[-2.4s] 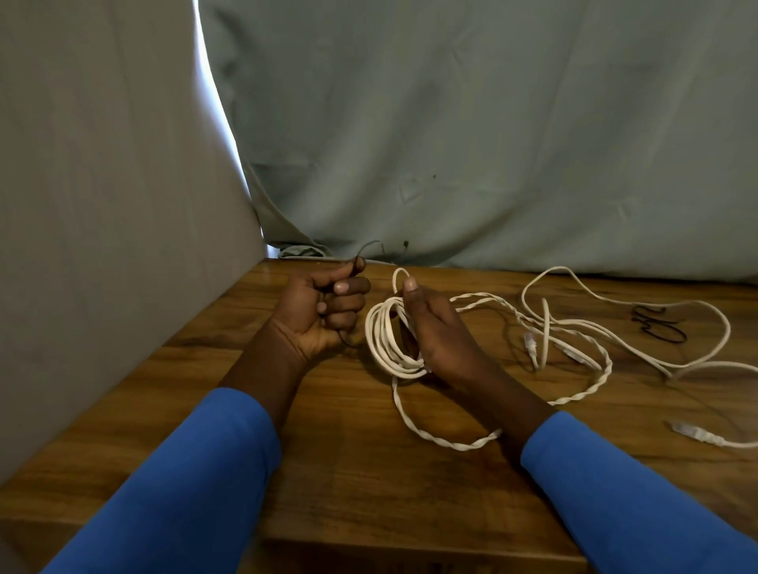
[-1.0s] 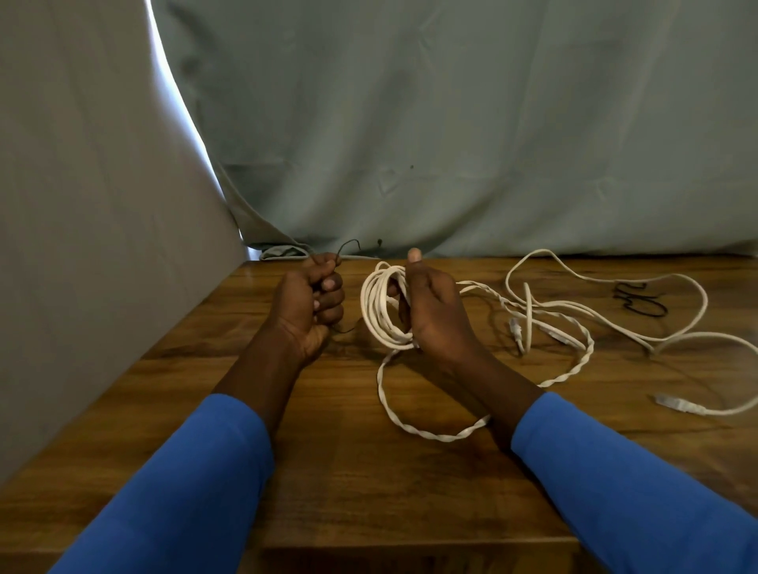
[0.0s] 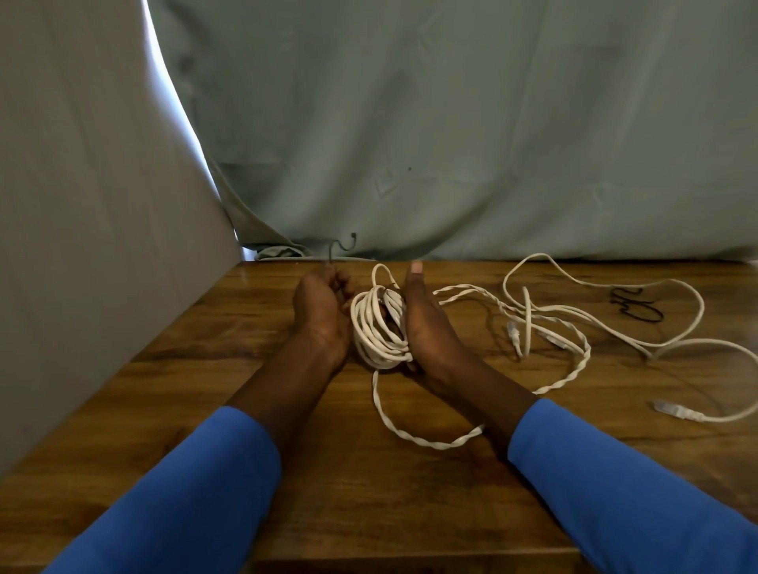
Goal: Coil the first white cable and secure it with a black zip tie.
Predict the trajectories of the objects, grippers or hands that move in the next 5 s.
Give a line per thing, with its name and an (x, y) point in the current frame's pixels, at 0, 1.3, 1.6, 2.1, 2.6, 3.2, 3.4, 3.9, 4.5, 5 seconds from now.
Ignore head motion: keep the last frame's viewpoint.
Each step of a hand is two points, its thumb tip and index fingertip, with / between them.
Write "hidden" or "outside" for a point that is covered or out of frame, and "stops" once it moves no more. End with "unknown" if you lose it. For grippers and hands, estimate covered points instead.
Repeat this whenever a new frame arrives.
coiled white cable: (379, 328) (399, 321) (413, 312) (395, 338) (400, 316) (404, 306) (402, 305) (396, 311) (397, 314) (400, 332)
black tie: (330, 257) hidden hidden (362, 243) (356, 279) (373, 345) (371, 343) (354, 336) (379, 295) (389, 325)
left hand: (337, 265)/(351, 274) (378, 313)/(397, 291) (393, 301)/(395, 293) (344, 244)/(340, 239) (333, 257)/(334, 255) (381, 295)/(386, 294) (385, 299)/(386, 301) (382, 295)/(386, 301) (387, 292)/(401, 305) (408, 316)/(414, 326)
right hand: (412, 256)/(372, 293) (404, 259)/(387, 309) (412, 251)/(385, 297) (386, 269)/(377, 300) (410, 259)/(386, 303) (423, 255)/(388, 294) (430, 248)/(406, 294) (420, 248)/(408, 298) (415, 254)/(405, 298) (407, 262)/(411, 297)

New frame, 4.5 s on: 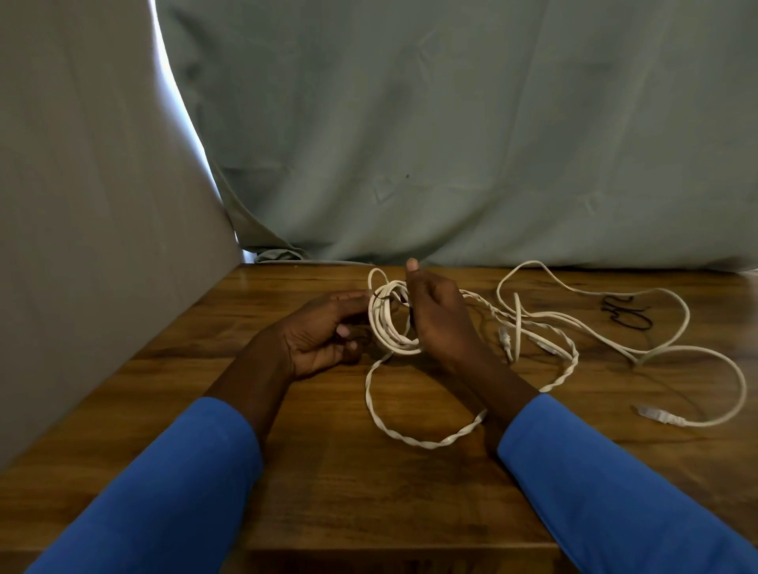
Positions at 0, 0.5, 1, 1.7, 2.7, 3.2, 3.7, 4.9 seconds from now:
coiled white cable: (391, 317) (393, 335) (365, 327) (336, 318) (337, 333) (343, 329) (341, 332) (336, 341)
black tie: (373, 298) (382, 328) (363, 320) (338, 310) (335, 292) (335, 300) (326, 311) (317, 318)
left hand: (381, 295)/(395, 309) (401, 319)/(407, 329) (368, 313)/(367, 324) (343, 297)/(342, 308) (340, 291)/(345, 316) (340, 289)/(344, 320) (310, 327)/(319, 318) (313, 309)/(323, 310)
right hand: (409, 259)/(398, 302) (400, 267)/(405, 302) (375, 271)/(376, 302) (343, 315)/(335, 292) (326, 309)/(336, 299) (339, 305)/(341, 297) (342, 306)/(336, 302) (322, 328)/(329, 318)

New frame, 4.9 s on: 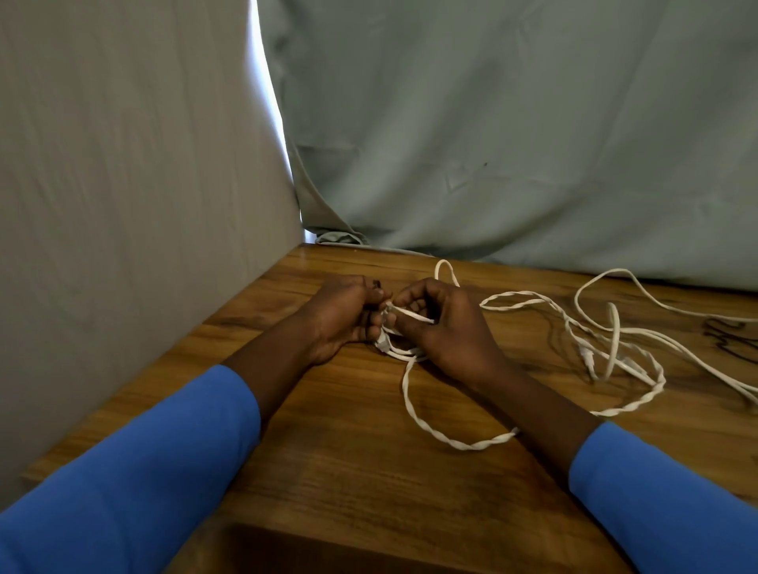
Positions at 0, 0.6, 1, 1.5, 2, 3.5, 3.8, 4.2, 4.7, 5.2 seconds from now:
black tie: (384, 305) (386, 312) (388, 309) (397, 315) (401, 300) (406, 305) (405, 308) (399, 313) stops
left hand: (378, 296)/(389, 297) (378, 314)/(383, 316) (389, 318)/(387, 320) (396, 322)/(393, 322) (393, 300)/(398, 300) (400, 307)/(403, 305) (397, 308)/(395, 308) (398, 309)/(392, 315) (396, 305)/(391, 313) (396, 312)/(391, 322)
right hand: (389, 316)/(397, 306) (398, 310)/(403, 307) (401, 306)/(396, 316) (400, 317)/(398, 321) (408, 311)/(403, 312) (405, 316)/(404, 319) stops

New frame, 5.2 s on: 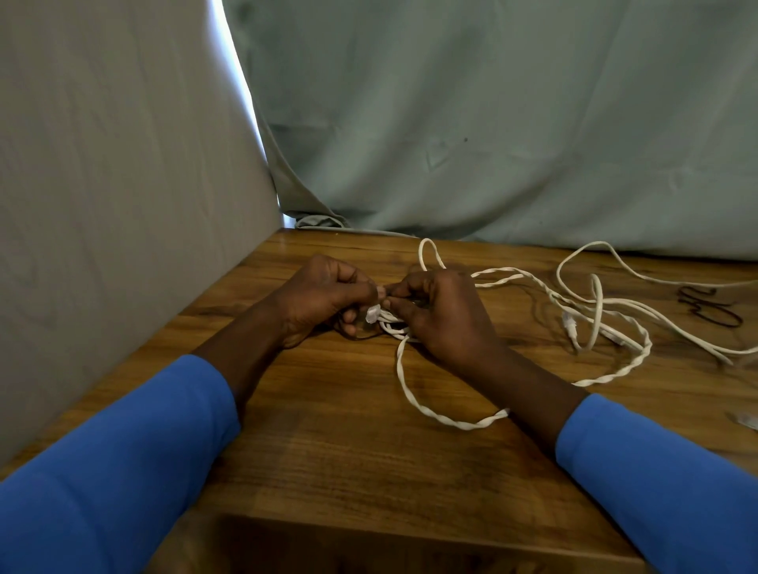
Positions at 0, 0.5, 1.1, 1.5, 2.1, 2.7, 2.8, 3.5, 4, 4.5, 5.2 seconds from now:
coiled white cable: (388, 320) (391, 323) (395, 320) (400, 321) (390, 321) (391, 322) (392, 324) (387, 317) (383, 298) (373, 300) (398, 291)
black tie: (383, 296) (383, 301) (386, 296) (385, 295) (365, 270) (376, 298) (377, 309) (375, 283) (365, 264) (363, 268) (364, 257)
left hand: (380, 293)/(376, 303) (377, 303)/(382, 300) (384, 297)/(384, 290) (381, 296)/(385, 292) (325, 238)/(331, 235) (379, 272)/(363, 292) (385, 291)/(344, 309) (370, 256)/(364, 283) (352, 228)/(354, 253) (354, 233)/(352, 256) (357, 224)/(355, 251)
right hand: (388, 300)/(386, 301) (386, 306)/(389, 303) (389, 304)/(388, 301) (388, 296)/(390, 299) (386, 306)/(391, 304) (390, 311)/(388, 311) (390, 311)/(389, 310) (384, 303)/(382, 304) (378, 281)/(374, 284) (372, 279)/(375, 317) (369, 260)/(363, 274)

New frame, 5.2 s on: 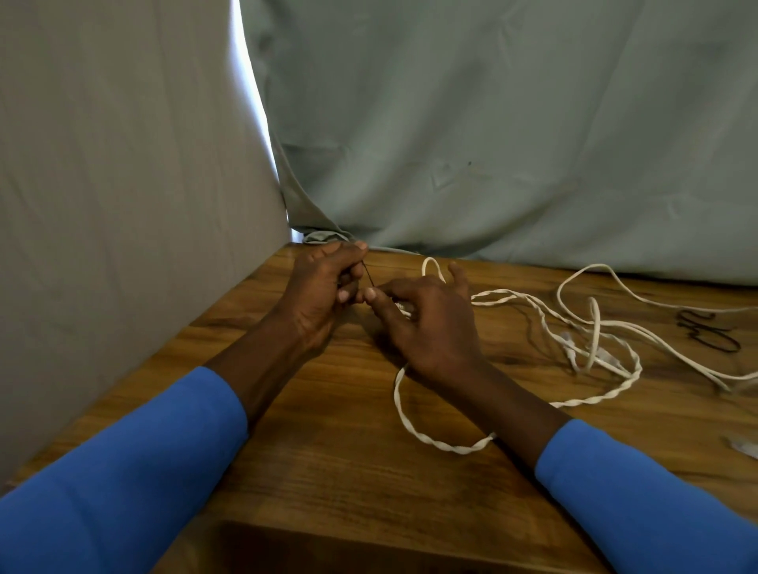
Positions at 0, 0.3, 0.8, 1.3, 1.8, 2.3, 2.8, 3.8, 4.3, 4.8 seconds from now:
coiled white cable: (402, 309) (399, 305) (388, 296) (394, 298) (393, 317) (408, 302) (406, 293) (401, 320) (393, 331) (389, 335)
black tie: (370, 276) (365, 275) (363, 263) (389, 262) (379, 268) (407, 267) (400, 261) (395, 267) (377, 265) (362, 263)
left hand: (364, 244)/(362, 270) (351, 237)/(355, 258) (344, 225)/(350, 251) (370, 239)/(372, 266) (356, 232)/(363, 261) (427, 284)/(404, 252) (396, 261)/(401, 250) (386, 261)/(389, 277) (359, 227)/(346, 258) (331, 214)/(323, 241)
right hand: (375, 279)/(368, 292) (371, 283)/(369, 287) (363, 303)/(379, 277) (410, 274)/(401, 242) (389, 280)/(387, 280) (420, 256)/(407, 276) (415, 263)/(409, 240) (409, 269)/(400, 263) (395, 283)/(386, 276) (389, 294)/(378, 283)

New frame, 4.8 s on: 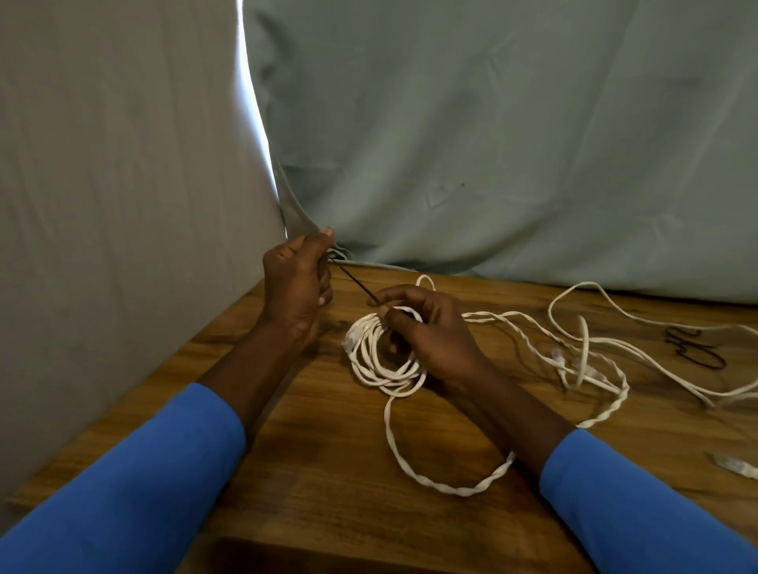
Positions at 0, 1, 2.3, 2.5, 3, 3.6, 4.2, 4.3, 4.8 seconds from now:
coiled white cable: (384, 352) (409, 359) (398, 312) (408, 313) (403, 321) (407, 345) (399, 341) (401, 333) (394, 329)
black tie: (358, 282) (378, 311) (377, 302) (390, 306) (393, 306) (385, 302) (375, 279) (383, 283) (379, 278)
left hand: (328, 235)/(321, 262) (402, 318)/(415, 294) (373, 270)/(374, 277) (387, 271)/(388, 277) (382, 270)/(386, 277) (389, 274)/(386, 284) (383, 279)/(389, 286) (383, 286)/(389, 286) (381, 297)/(373, 289)
right hand: (384, 311)/(373, 301) (399, 316)/(403, 319) (428, 283)/(403, 302) (440, 277)/(410, 306) (429, 270)/(412, 279) (392, 289)/(393, 297) (397, 293)/(407, 306) (403, 286)/(404, 298) (397, 291)/(382, 286)

